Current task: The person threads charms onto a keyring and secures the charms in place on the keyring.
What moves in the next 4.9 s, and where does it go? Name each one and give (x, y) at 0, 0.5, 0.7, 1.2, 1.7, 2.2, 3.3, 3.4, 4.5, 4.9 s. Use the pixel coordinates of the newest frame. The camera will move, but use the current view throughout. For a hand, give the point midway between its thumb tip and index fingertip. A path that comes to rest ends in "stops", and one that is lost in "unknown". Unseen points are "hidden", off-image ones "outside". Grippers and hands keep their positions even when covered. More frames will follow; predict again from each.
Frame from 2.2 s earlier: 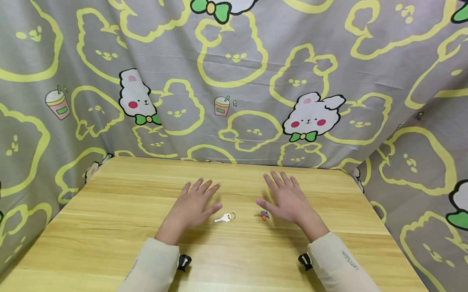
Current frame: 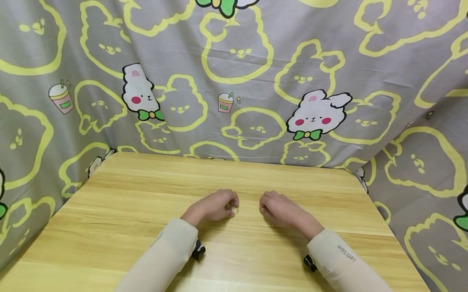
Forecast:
silver key on a keyring: (235, 211) (234, 210) (231, 214) (234, 213) (236, 199) (238, 195) (241, 196) (242, 197) (242, 195) (247, 190)
left hand: (236, 213) (236, 212) (236, 211) (238, 209) (240, 196) (240, 190) (243, 188) (243, 189) (246, 190) (249, 184)
right hand: (264, 212) (261, 209) (260, 208) (258, 203) (253, 197) (247, 192) (249, 190) (249, 190) (249, 189) (253, 185)

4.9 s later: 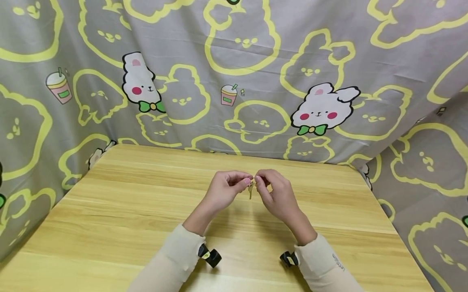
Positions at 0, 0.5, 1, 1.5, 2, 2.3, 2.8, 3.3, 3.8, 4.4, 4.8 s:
silver key on a keyring: (251, 187) (251, 183) (247, 184) (252, 183) (254, 179) (252, 179) (253, 180) (250, 180) (254, 171) (253, 179) (253, 180)
left hand: (252, 180) (253, 176) (252, 178) (254, 176) (253, 174) (251, 176) (255, 175) (250, 180) (253, 169) (252, 179) (251, 181)
right hand: (256, 181) (258, 177) (256, 180) (259, 175) (260, 173) (257, 177) (261, 172) (254, 178) (261, 171) (256, 176) (255, 177)

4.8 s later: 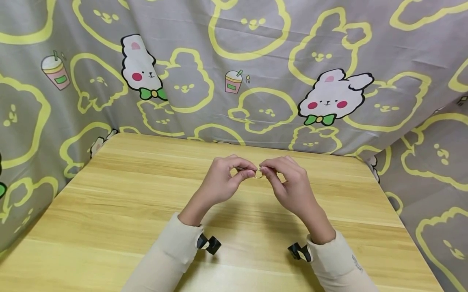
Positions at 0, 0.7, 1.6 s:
silver key on a keyring: (259, 174) (251, 182) (248, 206)
small blue and orange charm: hidden (269, 181) (265, 211)
left hand: (257, 174) (249, 183) (247, 207)
right hand: (261, 170) (260, 185) (261, 209)

